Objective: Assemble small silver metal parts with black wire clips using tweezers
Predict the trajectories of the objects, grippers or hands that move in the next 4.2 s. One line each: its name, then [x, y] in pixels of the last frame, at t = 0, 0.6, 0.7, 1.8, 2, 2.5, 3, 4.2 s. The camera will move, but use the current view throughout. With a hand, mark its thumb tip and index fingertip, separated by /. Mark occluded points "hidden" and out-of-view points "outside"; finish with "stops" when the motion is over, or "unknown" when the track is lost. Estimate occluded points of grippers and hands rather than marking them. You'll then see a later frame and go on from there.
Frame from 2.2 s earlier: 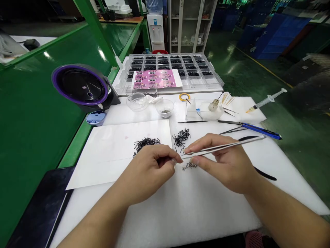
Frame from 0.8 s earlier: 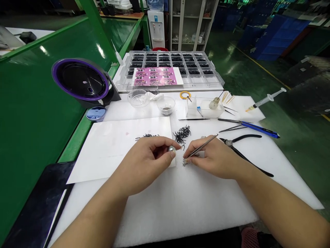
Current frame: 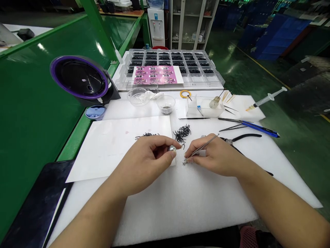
silver metal tweezers: [202, 147] [221, 120] [217, 121] [214, 122] [214, 123] [215, 121] [215, 122] [223, 150]
small silver metal housing: [172, 149] [171, 149] [171, 149] [172, 149] [184, 165] [182, 164] [182, 164] [177, 155]
left hand: [174, 151]/[178, 149] [173, 150]/[177, 149] [173, 150]/[177, 149] [174, 150]/[176, 149] [185, 168]/[189, 167] [183, 167]/[188, 165] [182, 166]/[189, 161] [178, 159]/[182, 164]
right hand: [192, 159]/[186, 160] [203, 132]/[203, 132] [203, 132]/[202, 132] [202, 133]/[201, 132] [202, 133]/[201, 132] [202, 132]/[201, 131] [202, 133]/[200, 132] [189, 157]/[186, 156]

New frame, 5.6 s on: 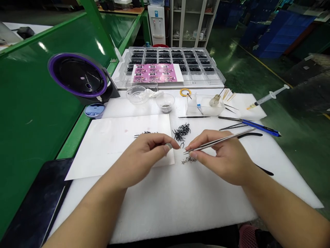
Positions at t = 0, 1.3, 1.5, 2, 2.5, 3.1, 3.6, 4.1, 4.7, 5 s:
silver metal tweezers: [219, 141] [201, 151] [225, 140] [217, 141] [217, 143] [217, 147] [217, 145] [221, 137] [202, 147] [201, 147]
small silver metal housing: [169, 146] [168, 141] [174, 148] [177, 152] [177, 153] [177, 155] [176, 156] [172, 152] [173, 149] [172, 149]
left hand: [169, 147]/[177, 150] [174, 145]/[175, 142] [180, 150]/[182, 147] [182, 156]/[187, 151] [182, 157]/[187, 152] [179, 156]/[190, 155] [178, 155]/[187, 162] [173, 152]/[184, 152] [172, 152]/[181, 148] [172, 153]/[181, 149]
right hand: [189, 155]/[188, 152] [186, 162]/[182, 162] [192, 151]/[191, 149] [188, 152]/[185, 149] [187, 152]/[184, 150] [186, 156]/[184, 151] [186, 157]/[184, 154] [192, 152]/[190, 148] [191, 159]/[186, 160] [190, 159]/[185, 160]

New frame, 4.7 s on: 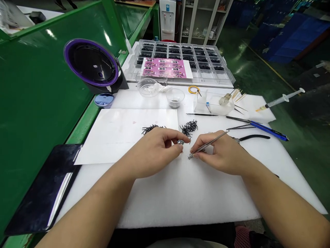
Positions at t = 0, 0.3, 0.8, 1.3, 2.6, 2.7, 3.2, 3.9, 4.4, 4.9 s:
silver metal tweezers: [209, 143] [209, 143] [209, 143] [229, 142] [232, 151] [232, 151] [241, 152] stops
small silver metal housing: [180, 143] [180, 143] [181, 143] [179, 146] [183, 153] [184, 153] stops
left hand: [180, 146]/[188, 143] [180, 147]/[189, 144] [179, 148]/[189, 145] [186, 149]/[188, 150] [184, 157]/[185, 167] [184, 155]/[182, 166] [184, 154]/[184, 167] [183, 155]/[181, 166] stops
right hand: [197, 154]/[193, 155] [197, 154]/[192, 155] [197, 154]/[192, 155] [200, 152]/[198, 148] [196, 157]/[195, 154] [196, 157]/[196, 155] [199, 158]/[200, 154] stops

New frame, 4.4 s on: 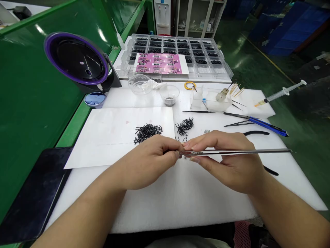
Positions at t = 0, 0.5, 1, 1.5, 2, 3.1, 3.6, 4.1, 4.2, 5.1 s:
silver metal tweezers: [237, 152] [238, 152] [238, 152] [240, 153] [255, 145] [213, 154] [212, 157] [184, 141] [191, 138] [222, 145]
small silver metal housing: [180, 154] [180, 154] [180, 154] [180, 155] [179, 155] [181, 144] [183, 145] [170, 143] [170, 145] [184, 143]
left hand: [178, 155]/[175, 167] [178, 155]/[175, 167] [178, 154]/[174, 166] [179, 155]/[178, 168] [178, 157]/[184, 166] [187, 148]/[187, 146] [186, 150]/[189, 150] [174, 146]/[175, 141] [172, 148]/[173, 144] [189, 149]/[189, 142]
right hand: [194, 159]/[193, 154] [193, 159]/[193, 153] [195, 161]/[195, 155] [193, 160]/[193, 156] [209, 151]/[206, 150] [196, 145]/[188, 137] [197, 144]/[190, 137] [190, 140]/[183, 141] [186, 140]/[185, 142] [195, 139]/[192, 134]

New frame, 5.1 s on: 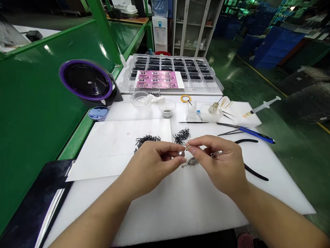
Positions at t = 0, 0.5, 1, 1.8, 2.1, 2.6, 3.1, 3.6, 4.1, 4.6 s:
silver metal tweezers: [214, 154] [210, 157] [208, 157] [208, 154] [212, 147] [209, 143] [222, 132] [201, 146] stops
small silver metal housing: [181, 153] [182, 153] [181, 153] [182, 155] [180, 154] [182, 179] [182, 179] [182, 179] [175, 162] [174, 161]
black wire clip: [186, 147] [184, 147] [183, 147] [183, 148] [185, 143] [177, 148] [159, 148] hidden hidden hidden
left hand: [185, 158]/[186, 152] [186, 158]/[187, 152] [186, 158]/[188, 153] [186, 159]/[188, 155] [184, 159]/[183, 156] [178, 154]/[185, 149] [156, 146]/[157, 148] [162, 159]/[166, 159] [171, 167]/[176, 165] [170, 166]/[175, 162]
right hand: [191, 149]/[187, 145] [189, 149]/[185, 148] [188, 149]/[184, 148] [188, 154]/[182, 150] [190, 143]/[189, 139] [191, 139]/[187, 141] [210, 126]/[202, 138] [190, 148]/[187, 149] [193, 157]/[192, 156] [193, 157]/[192, 156]

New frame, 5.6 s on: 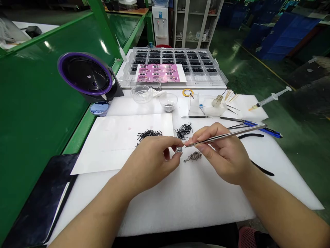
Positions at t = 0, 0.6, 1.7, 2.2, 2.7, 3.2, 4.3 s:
silver metal tweezers: [225, 136] [222, 140] [218, 140] [219, 141] [215, 125] [210, 133] [223, 130]
left hand: [178, 155]/[183, 150] [181, 155]/[187, 151] [183, 154]/[187, 147] [180, 150]/[187, 157] [172, 144]/[180, 147] [174, 147]/[180, 149] [179, 151]/[183, 150]
right hand: [197, 145]/[198, 143] [195, 152]/[196, 147] [192, 149]/[190, 147] [191, 149]/[190, 149] [199, 137]/[200, 136] [200, 145]/[200, 146] [200, 144]/[198, 143]

